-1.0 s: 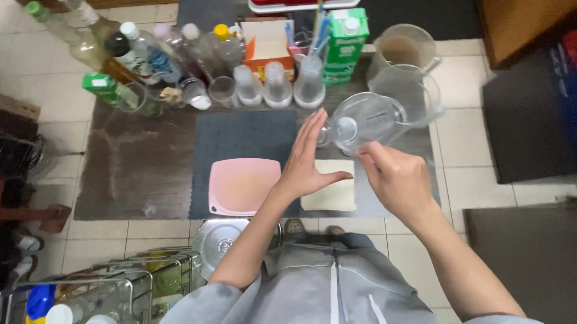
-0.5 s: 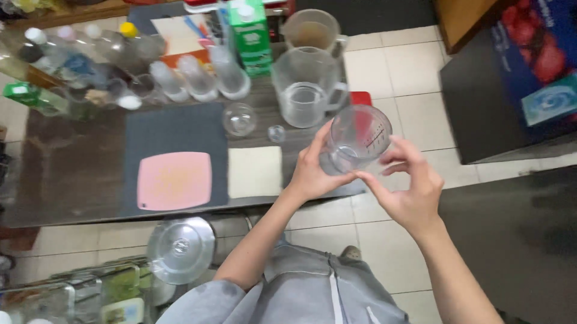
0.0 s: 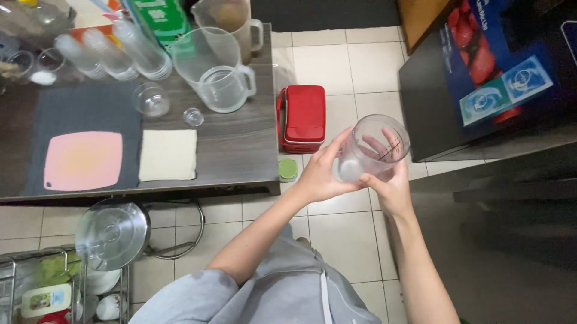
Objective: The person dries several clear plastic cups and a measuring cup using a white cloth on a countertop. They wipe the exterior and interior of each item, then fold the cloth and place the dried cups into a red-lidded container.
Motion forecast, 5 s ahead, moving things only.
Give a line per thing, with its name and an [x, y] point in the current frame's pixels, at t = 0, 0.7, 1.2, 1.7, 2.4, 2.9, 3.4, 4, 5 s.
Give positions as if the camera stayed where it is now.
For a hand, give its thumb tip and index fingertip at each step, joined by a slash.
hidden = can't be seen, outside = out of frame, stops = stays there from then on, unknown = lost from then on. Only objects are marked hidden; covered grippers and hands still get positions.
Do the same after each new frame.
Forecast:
clear plastic measuring cup: [372, 148] [408, 25] [392, 47] [352, 96] [344, 105] [345, 105] [348, 104] [349, 103] [330, 118]
red cooler lid: [305, 113] [305, 113] [305, 113] [308, 107] [295, 91] [277, 97] stops
clear plastic tub with metal bowl: hidden hidden hidden hidden [316, 113] [316, 113] [305, 121] [307, 112] [310, 97]
left hand: [363, 184]/[351, 125] [382, 96]/[366, 58] [334, 125]/[326, 122] [332, 128]/[324, 111] [302, 112]/[301, 99] [305, 102]/[300, 97] [294, 125]/[293, 127] [295, 116]/[294, 116] [299, 110]/[299, 107]
right hand: [356, 174]/[386, 126] [370, 87]/[398, 56] [361, 93]/[386, 79] [338, 112]/[357, 107] [333, 112]/[349, 107] [336, 110]/[352, 106] [340, 110]/[356, 106] [342, 109]/[357, 105] [330, 135]/[331, 115]

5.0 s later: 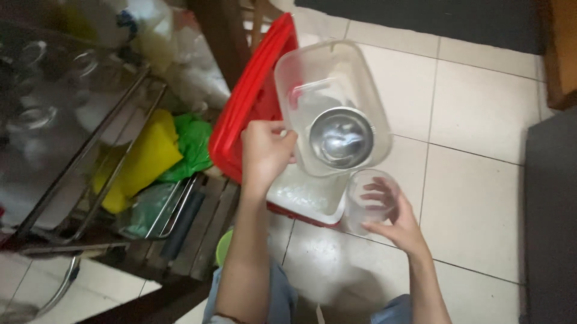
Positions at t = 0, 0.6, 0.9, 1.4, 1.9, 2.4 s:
clear plastic measuring cup: [371, 202] [68, 257] [58, 239] [27, 159] stops
clear plastic tub with metal bowl: [331, 108] [321, 124] [315, 123] [345, 87] hidden hidden
left hand: [292, 136]/[297, 130] [281, 149]/[286, 142] [275, 151]/[280, 143] [295, 123]/[300, 116] unknown
right hand: [358, 227]/[375, 177] [200, 243]/[216, 196] [181, 236]/[201, 189] [306, 225]/[291, 210] unknown

